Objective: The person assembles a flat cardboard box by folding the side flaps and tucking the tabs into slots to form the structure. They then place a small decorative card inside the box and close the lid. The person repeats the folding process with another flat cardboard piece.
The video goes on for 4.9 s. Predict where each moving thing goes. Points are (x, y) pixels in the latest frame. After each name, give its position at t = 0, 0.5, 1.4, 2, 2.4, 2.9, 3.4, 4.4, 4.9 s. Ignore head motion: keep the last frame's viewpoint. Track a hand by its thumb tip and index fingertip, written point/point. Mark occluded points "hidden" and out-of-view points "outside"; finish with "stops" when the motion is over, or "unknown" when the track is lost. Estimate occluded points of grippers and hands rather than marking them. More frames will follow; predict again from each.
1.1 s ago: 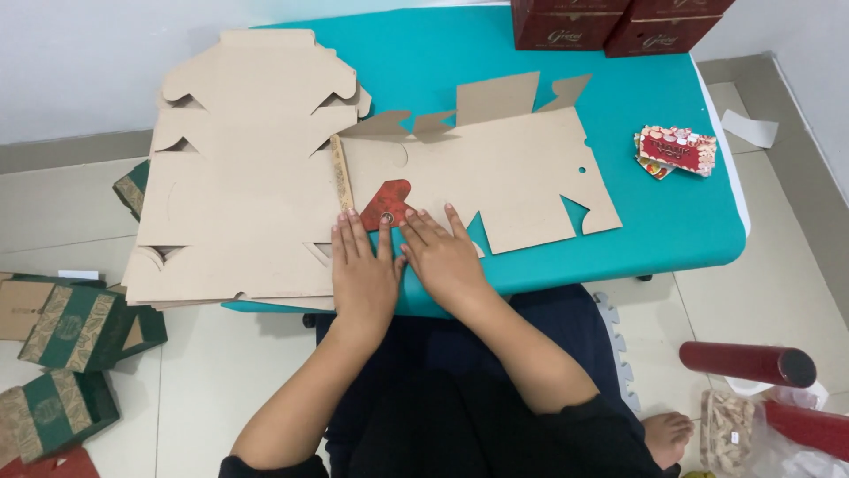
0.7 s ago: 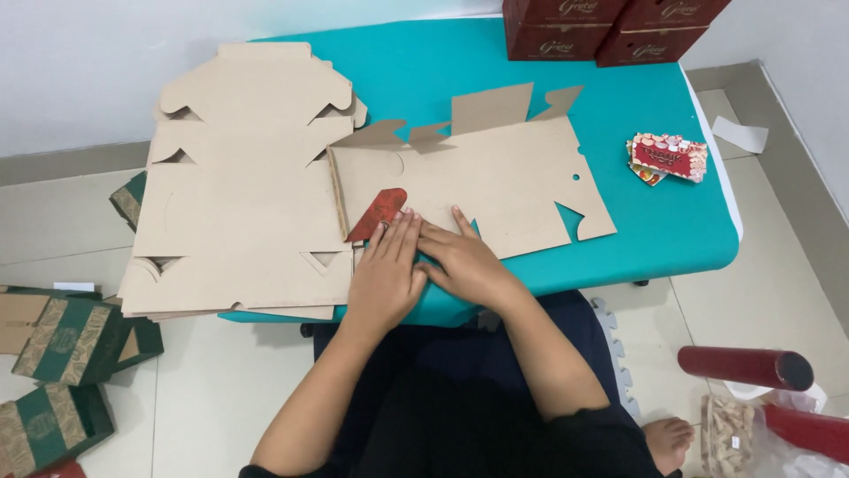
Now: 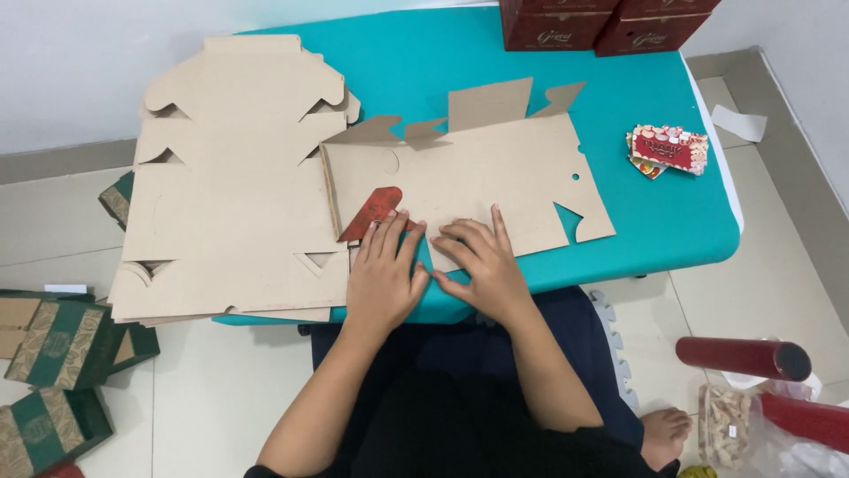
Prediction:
left hand: (420, 264)/(422, 224) (420, 262)/(419, 222) (421, 262)/(423, 221) (426, 259)/(428, 222) (464, 248)/(464, 214) (461, 248)/(458, 211) (463, 248)/(469, 223) (535, 244)/(542, 217) (535, 252)/(542, 230)
right hand: (431, 271)/(432, 242) (452, 258)/(456, 232) (462, 238)/(456, 225) (453, 234)/(448, 220) (474, 269)/(466, 236) (518, 220)/(551, 184) (501, 227)/(505, 222) (527, 245)/(528, 227) (583, 270)/(581, 228)

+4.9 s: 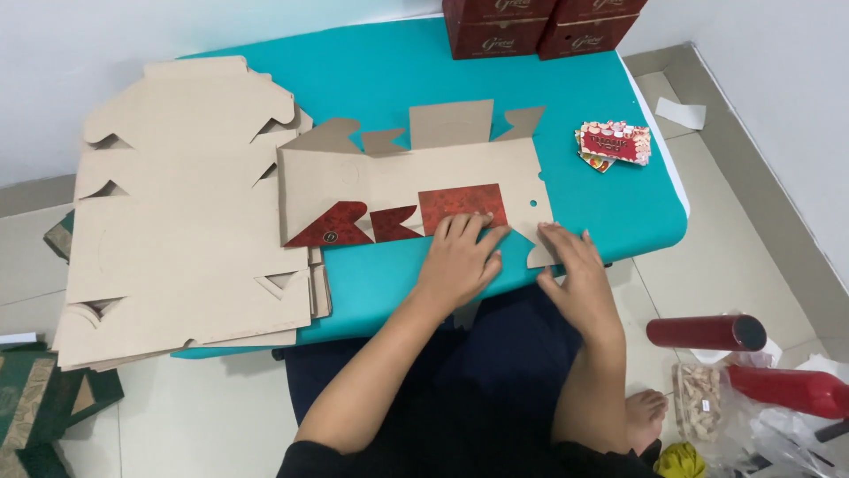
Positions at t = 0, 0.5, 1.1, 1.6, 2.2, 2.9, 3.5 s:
red and brown cardboard box blank: (417, 183) (417, 184) (414, 184) (415, 188) (416, 156) (412, 144) (407, 143)
left hand: (498, 254)/(503, 232) (500, 255)/(507, 228) (475, 149)/(453, 110) (486, 167)/(460, 143) (439, 185)/(451, 175) (457, 180)/(464, 168) (459, 179)/(466, 168)
right hand: (545, 268)/(539, 227) (531, 217)/(567, 178) (553, 224)/(548, 208) (543, 222)/(542, 201) (510, 177)/(504, 171) (513, 159)/(504, 159) (488, 171)/(479, 163)

